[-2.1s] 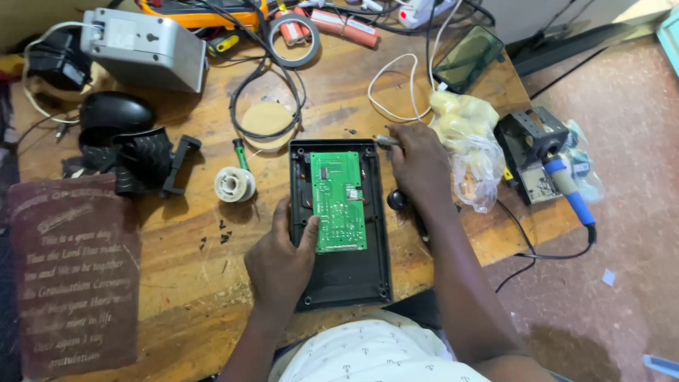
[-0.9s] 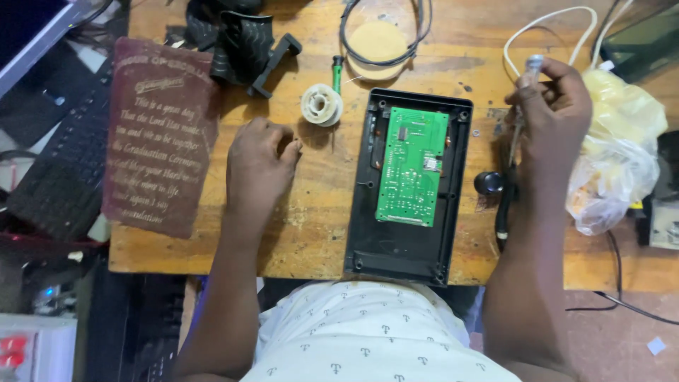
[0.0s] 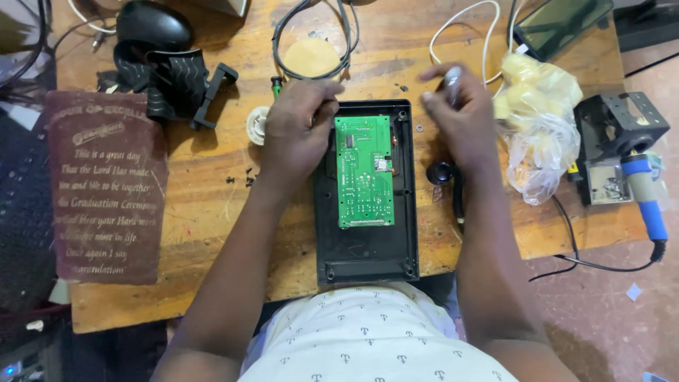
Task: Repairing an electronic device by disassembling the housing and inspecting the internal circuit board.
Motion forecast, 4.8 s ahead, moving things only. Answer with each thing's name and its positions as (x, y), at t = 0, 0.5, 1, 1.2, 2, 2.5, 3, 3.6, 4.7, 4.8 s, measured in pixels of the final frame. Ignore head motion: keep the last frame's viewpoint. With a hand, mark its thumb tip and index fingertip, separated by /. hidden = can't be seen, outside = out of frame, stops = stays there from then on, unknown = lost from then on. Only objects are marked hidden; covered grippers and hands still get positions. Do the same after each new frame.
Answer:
black plastic housing with green circuit board: (366, 192) (366, 196) (364, 197) (365, 196) (361, 206) stops
clear-handled screwdriver: (453, 87) (410, 117) (434, 100) (452, 88) (430, 61) (433, 74) (423, 84) (421, 89) stops
left hand: (330, 103)/(341, 87) (343, 115)/(347, 115) (385, 118)/(385, 118) (384, 119)/(385, 121) (388, 130)/(393, 129) (383, 128)/(388, 126) stops
right hand: (423, 96)/(422, 83) (392, 121)/(387, 111) (407, 108)/(407, 92) (428, 89)/(423, 83) (418, 61)/(403, 45) (416, 79)/(434, 36) (407, 90)/(419, 50) (399, 96)/(411, 65) (397, 96)/(403, 52) (394, 96)/(404, 52)

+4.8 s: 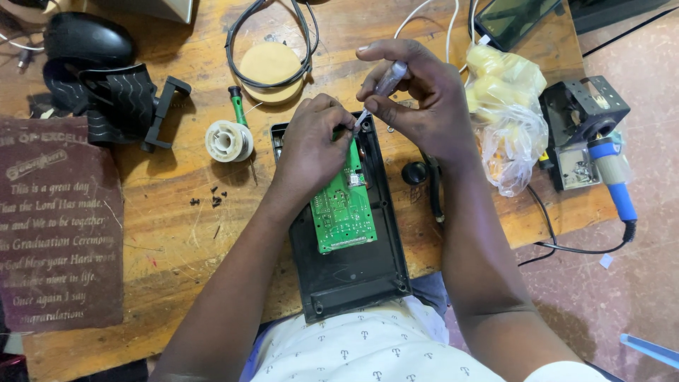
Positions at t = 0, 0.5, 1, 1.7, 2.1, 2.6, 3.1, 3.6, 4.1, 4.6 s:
clear-handled screwdriver: (382, 92) (369, 93) (377, 118) (361, 129) (361, 127) (366, 126) (366, 131) (361, 135) (376, 122) (398, 89)
left hand: (348, 134)/(355, 130) (339, 138)/(351, 130) (341, 136)/(356, 134) (339, 137)/(353, 128) (340, 135)/(357, 124) (337, 138)/(356, 125) (339, 140)/(358, 126) (340, 137)/(357, 128) (341, 141)/(353, 132) (336, 145)/(354, 137)
right hand: (359, 103)/(364, 56) (365, 98)/(351, 46) (368, 112)/(395, 103) (350, 99)/(351, 80) (375, 116)/(348, 74) (376, 116)/(359, 67) (383, 117)/(352, 75) (365, 117)/(352, 89) (353, 126)/(368, 118) (386, 69)/(409, 77)

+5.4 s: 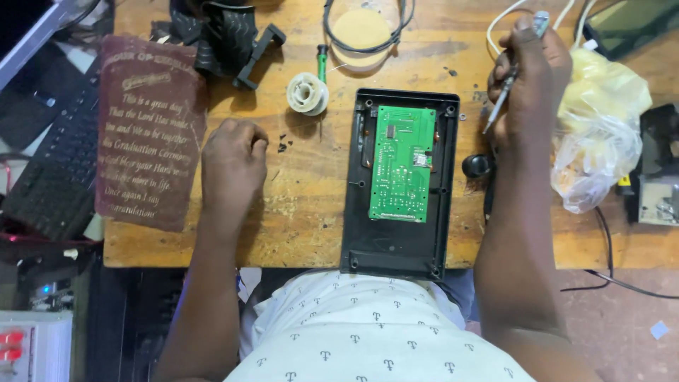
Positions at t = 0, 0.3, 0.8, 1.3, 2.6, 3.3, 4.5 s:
clear-handled screwdriver: (513, 74) (503, 79) (504, 79) (494, 74) (437, 65) (421, 65) (400, 79)
tiny black screw: (261, 140) (318, 126) (389, 107) (391, 104) (393, 107) (391, 108) (389, 110)
left hand: (258, 141)/(262, 146) (312, 129)/(320, 124) (387, 103)/(388, 105) (382, 101)/(388, 102) (389, 108)/(392, 104) stops
right hand: (520, 20)/(511, 39) (508, 23)/(496, 46) (512, 21)/(496, 45) (509, 20)/(486, 44) (422, 68)/(449, 16) (399, 73)/(436, 13) (401, 74)/(404, 62)

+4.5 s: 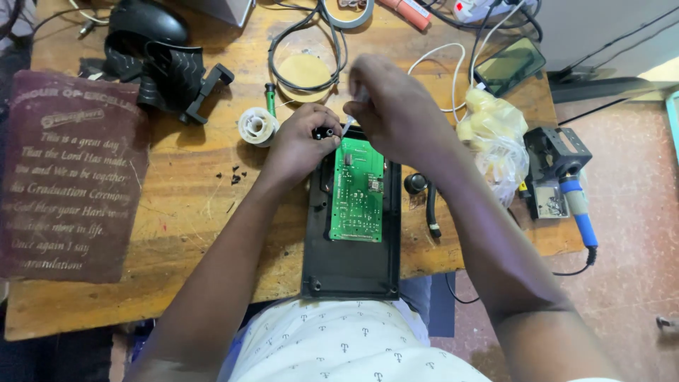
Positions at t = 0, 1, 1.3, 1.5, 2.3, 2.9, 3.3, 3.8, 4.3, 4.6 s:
clear-handled screwdriver: (355, 109) (346, 133) (349, 132) (351, 132) (390, 77) (422, 88) (422, 91) (415, 93) (417, 94) (411, 97)
tiny black screw: hidden hidden hidden hidden hidden (238, 164) (278, 147) (346, 168) stops
left hand: (339, 140)/(341, 135) (337, 144)/(340, 138) (337, 145)/(342, 139) (337, 145)/(342, 138) (315, 128)/(319, 116) (238, 164)/(238, 170) (275, 154)/(276, 148) (340, 170)/(346, 169) stops
right hand: (355, 105)/(358, 95) (346, 117)/(343, 97) (352, 110)/(362, 111) (359, 129)/(344, 101) (398, 69)/(410, 50) (431, 58)/(431, 53) (433, 61)/(435, 65) (425, 64)/(426, 73) stops

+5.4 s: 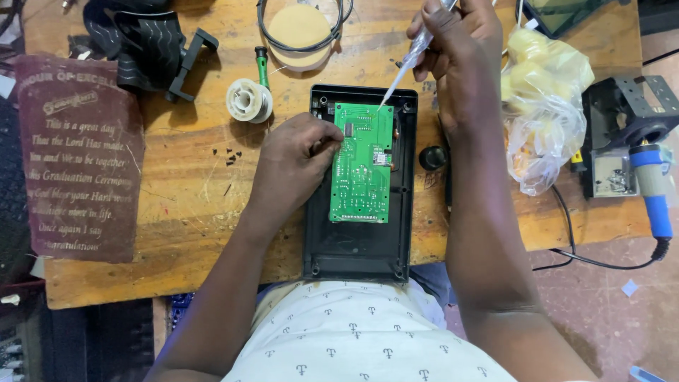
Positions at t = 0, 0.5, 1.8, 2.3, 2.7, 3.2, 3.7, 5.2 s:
clear-handled screwdriver: (415, 53) (355, 102) (346, 108) (347, 114) (344, 122) (337, 128) (350, 127) hidden
left hand: (339, 145)/(341, 141) (335, 149)/(340, 141) (334, 149)/(336, 140) (332, 147)/(336, 138) (332, 147)/(335, 137) (329, 148)/(333, 136) stops
right hand: (427, 7)/(429, 5) (343, 92)/(331, 79) (334, 100)/(323, 85) (347, 119)/(346, 97) (337, 130)/(329, 109) (338, 109)/(344, 100) (344, 141)/(306, 84) (314, 116)/(328, 114)

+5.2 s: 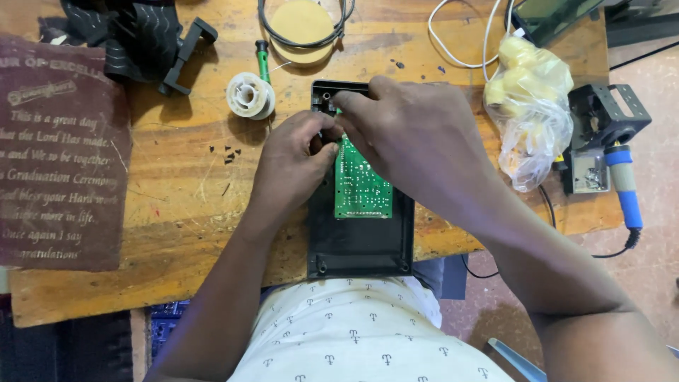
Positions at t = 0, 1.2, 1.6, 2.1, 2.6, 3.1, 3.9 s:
black plastic housing with green circuit board: (362, 180) (362, 180) (364, 183) (433, 94) (412, 107) (383, 129) (380, 134)
clear-handled screwdriver: hidden (353, 123) hidden hidden hidden (445, 148) hidden
small white plastic disc: hidden hidden hidden (353, 131) (341, 114) hidden hidden
left hand: (336, 146)/(339, 133) (335, 145)/(339, 134) (315, 142)/(311, 119) (355, 49)/(359, 17) (337, 126)/(336, 101) (221, 156)/(219, 143) (258, 144)/(265, 136)
right hand: (339, 113)/(353, 112) (341, 108)/(355, 84) (385, 92)/(383, 77) (488, 20)/(462, 17) (451, 36)/(447, 54) (406, 60)/(415, 82) (411, 63)/(410, 36)

